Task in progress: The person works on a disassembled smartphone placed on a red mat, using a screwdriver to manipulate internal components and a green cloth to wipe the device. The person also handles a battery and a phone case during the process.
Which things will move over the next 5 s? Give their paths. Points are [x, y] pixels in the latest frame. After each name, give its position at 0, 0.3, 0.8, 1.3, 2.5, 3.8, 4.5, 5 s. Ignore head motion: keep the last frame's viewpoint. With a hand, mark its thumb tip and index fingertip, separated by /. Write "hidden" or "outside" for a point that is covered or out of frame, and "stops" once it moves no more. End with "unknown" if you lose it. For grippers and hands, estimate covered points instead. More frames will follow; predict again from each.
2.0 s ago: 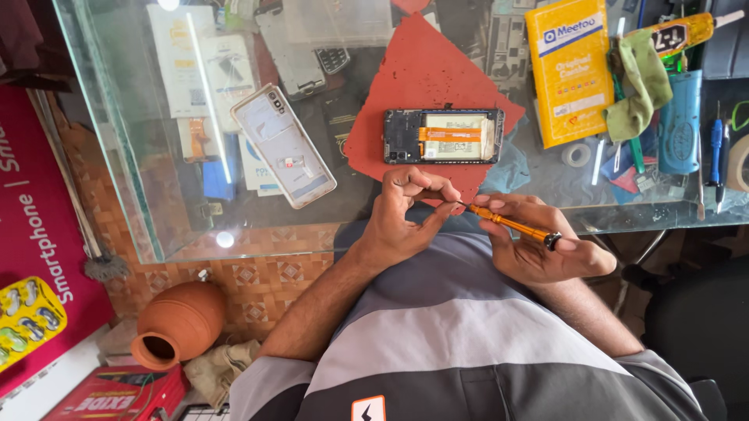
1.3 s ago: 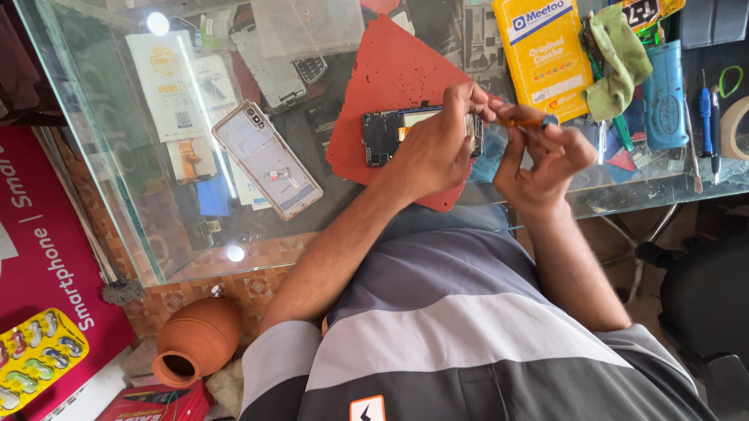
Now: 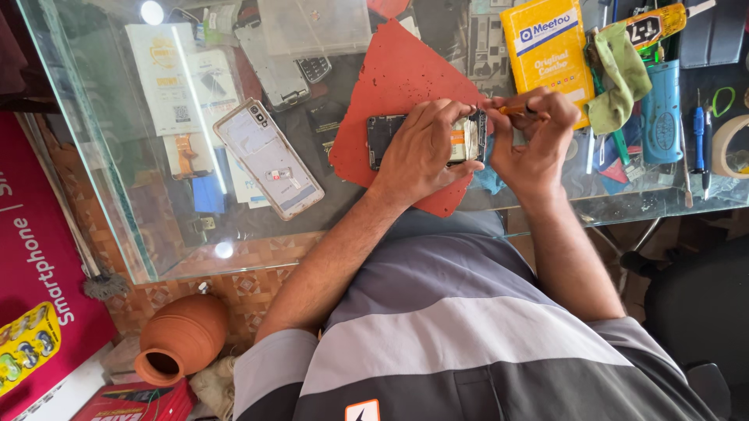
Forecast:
orange precision screwdriver: [515, 110] [500, 104] [507, 107] [515, 100] [507, 101] [564, 105] [538, 127] [482, 176]
left hand: [482, 171]/[463, 106] [477, 168]/[461, 105] [479, 170]/[463, 105] [482, 165]/[464, 103] [485, 167]/[465, 104] [374, 143]/[369, 138] [287, 151]/[281, 153] [360, 182]/[328, 176]
right hand: [492, 112]/[532, 105] [491, 105]/[517, 87] [504, 109]/[533, 96] [502, 109]/[538, 89] [492, 110]/[527, 96] [533, 104]/[599, 98] [512, 136]/[573, 118] [463, 181]/[519, 165]

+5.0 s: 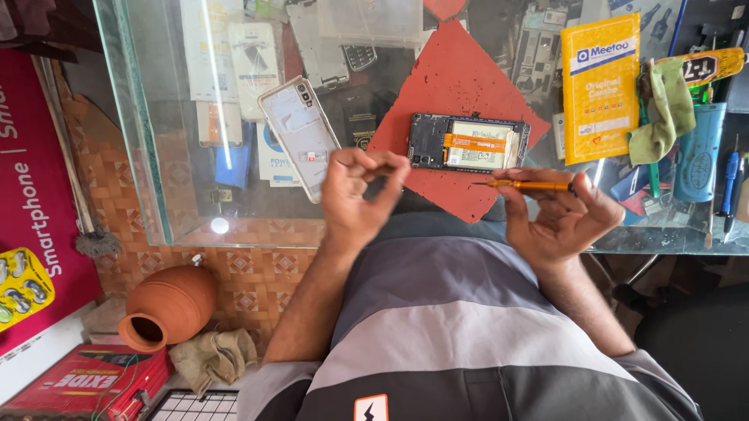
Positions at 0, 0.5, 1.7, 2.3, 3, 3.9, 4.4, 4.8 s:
orange precision screwdriver: [530, 185] [502, 207] [473, 195] [458, 146] [462, 130] [454, 123] [463, 122] [450, 124]
left hand: [400, 172]/[371, 161] [442, 196]/[406, 182] [434, 179]/[397, 166] [436, 158]/[412, 131] [421, 149]/[416, 117] [442, 174]/[413, 113] [424, 168]/[396, 130] [289, 155]/[285, 152]
right hand: [505, 187]/[575, 180] [478, 205]/[536, 223] [454, 192]/[497, 207] [455, 151]/[476, 152] [451, 132]/[475, 120] [436, 131]/[465, 112] [437, 129]/[474, 114] [437, 129]/[460, 117]

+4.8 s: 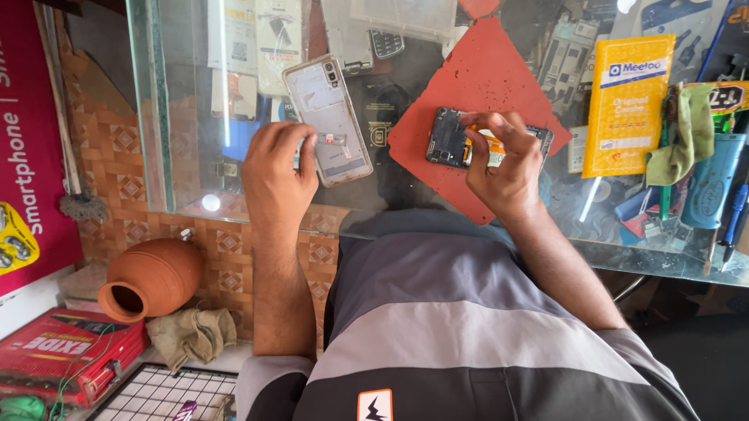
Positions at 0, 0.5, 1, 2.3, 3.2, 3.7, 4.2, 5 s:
orange precision screwdriver: [482, 124] [479, 131] [478, 130] [489, 183] [508, 133] [578, 186] [570, 189] [568, 185]
left hand: [313, 137]/[310, 133] [348, 176]/[345, 171] [348, 174]/[338, 174] [438, 178]/[403, 158] [451, 149]/[466, 117] [510, 187]/[540, 169] [513, 183]/[541, 168] [529, 187]/[548, 144]
right hand: [465, 128]/[498, 118] [470, 133]/[499, 126] [464, 134]/[499, 122] [464, 185]/[533, 183] [502, 143]/[535, 136] [563, 192]/[610, 192] [557, 193]/[593, 194] [547, 188]/[595, 193]

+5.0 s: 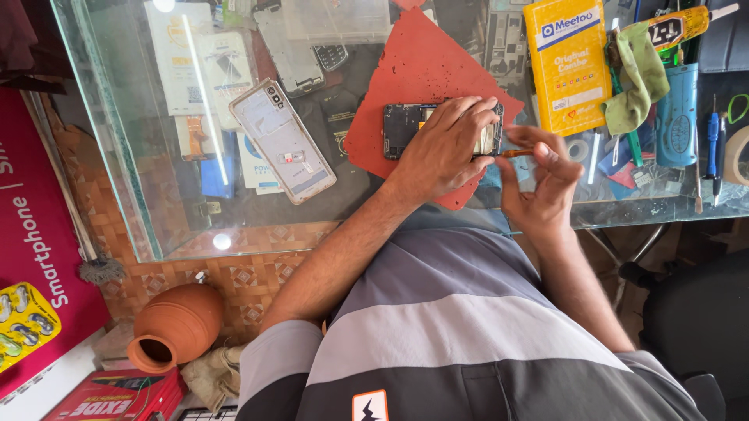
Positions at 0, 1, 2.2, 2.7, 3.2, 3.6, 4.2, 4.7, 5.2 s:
orange precision screwdriver: [518, 153] [521, 155] [552, 143] [535, 143] [527, 144] [526, 143] [477, 169] [450, 195] [428, 203]
left hand: [489, 162]/[492, 116] [490, 156]/[491, 104] [272, 164]/[268, 162] [294, 193]/[283, 188] [292, 185]/[282, 184] [296, 186]/[291, 187] [357, 184]/[341, 185] [400, 193]/[365, 186] [397, 192]/[363, 186]
right hand: [503, 159]/[542, 156] [500, 150]/[540, 155] [525, 146]/[582, 145] [509, 151]/[563, 141] [503, 153]/[558, 140] [501, 155]/[557, 138] [460, 176]/[514, 165] [432, 201]/[484, 201] [410, 205]/[449, 206]

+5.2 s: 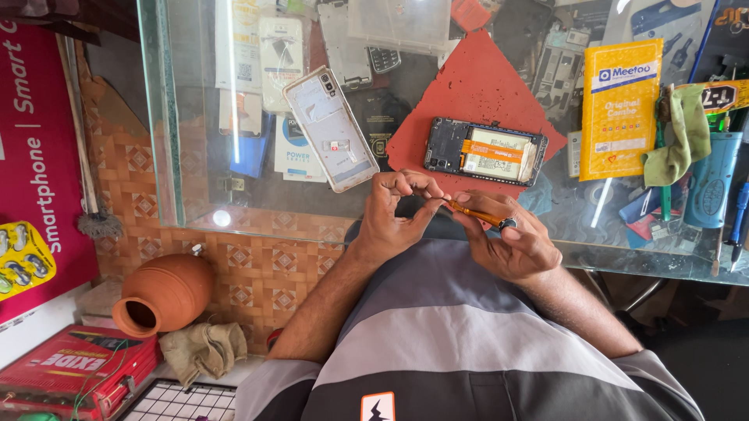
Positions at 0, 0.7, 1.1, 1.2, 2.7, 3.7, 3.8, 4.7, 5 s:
orange precision screwdriver: [480, 215] [462, 187] [437, 147] [441, 144] [521, 123] [493, 197] [493, 199] [447, 166] [442, 146]
left hand: [438, 199]/[409, 188] [431, 180]/[404, 172] [427, 159]/[406, 135] [420, 157]/[407, 133] [442, 143]/[442, 133] [433, 183]/[407, 170] [434, 185]/[404, 171] [435, 168]/[408, 146] [414, 159]/[405, 133]
right hand: [457, 214]/[506, 221] [444, 191]/[475, 192] [441, 151]/[450, 146] [443, 149]/[451, 143] [503, 134]/[549, 122] [473, 197]/[529, 205] [473, 198]/[526, 209] [447, 172]/[469, 170] [447, 152]/[453, 146]

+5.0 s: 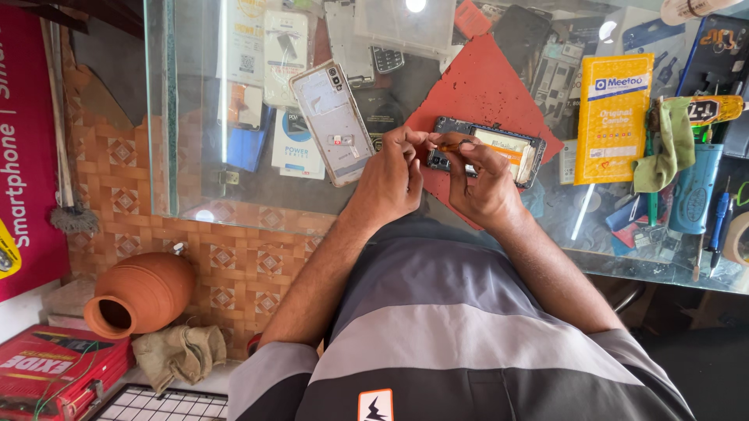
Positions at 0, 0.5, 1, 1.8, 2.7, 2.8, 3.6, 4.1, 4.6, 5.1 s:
left hand: [418, 159]/[411, 133] [415, 158]/[411, 134] [419, 160]/[409, 131] [443, 174]/[428, 113] [441, 172]/[431, 112] [437, 171]/[431, 111] [434, 172]/[431, 111] [431, 166]/[419, 109] [333, 137]/[332, 129] [331, 139]/[327, 135]
right hand: [452, 152]/[464, 145] [451, 147]/[460, 142] [451, 145]/[458, 138] [441, 146]/[457, 137] [435, 149]/[454, 132] [428, 150]/[455, 133] [425, 146]/[453, 131] [432, 145]/[458, 134] [433, 151]/[459, 135] [432, 145]/[454, 131]

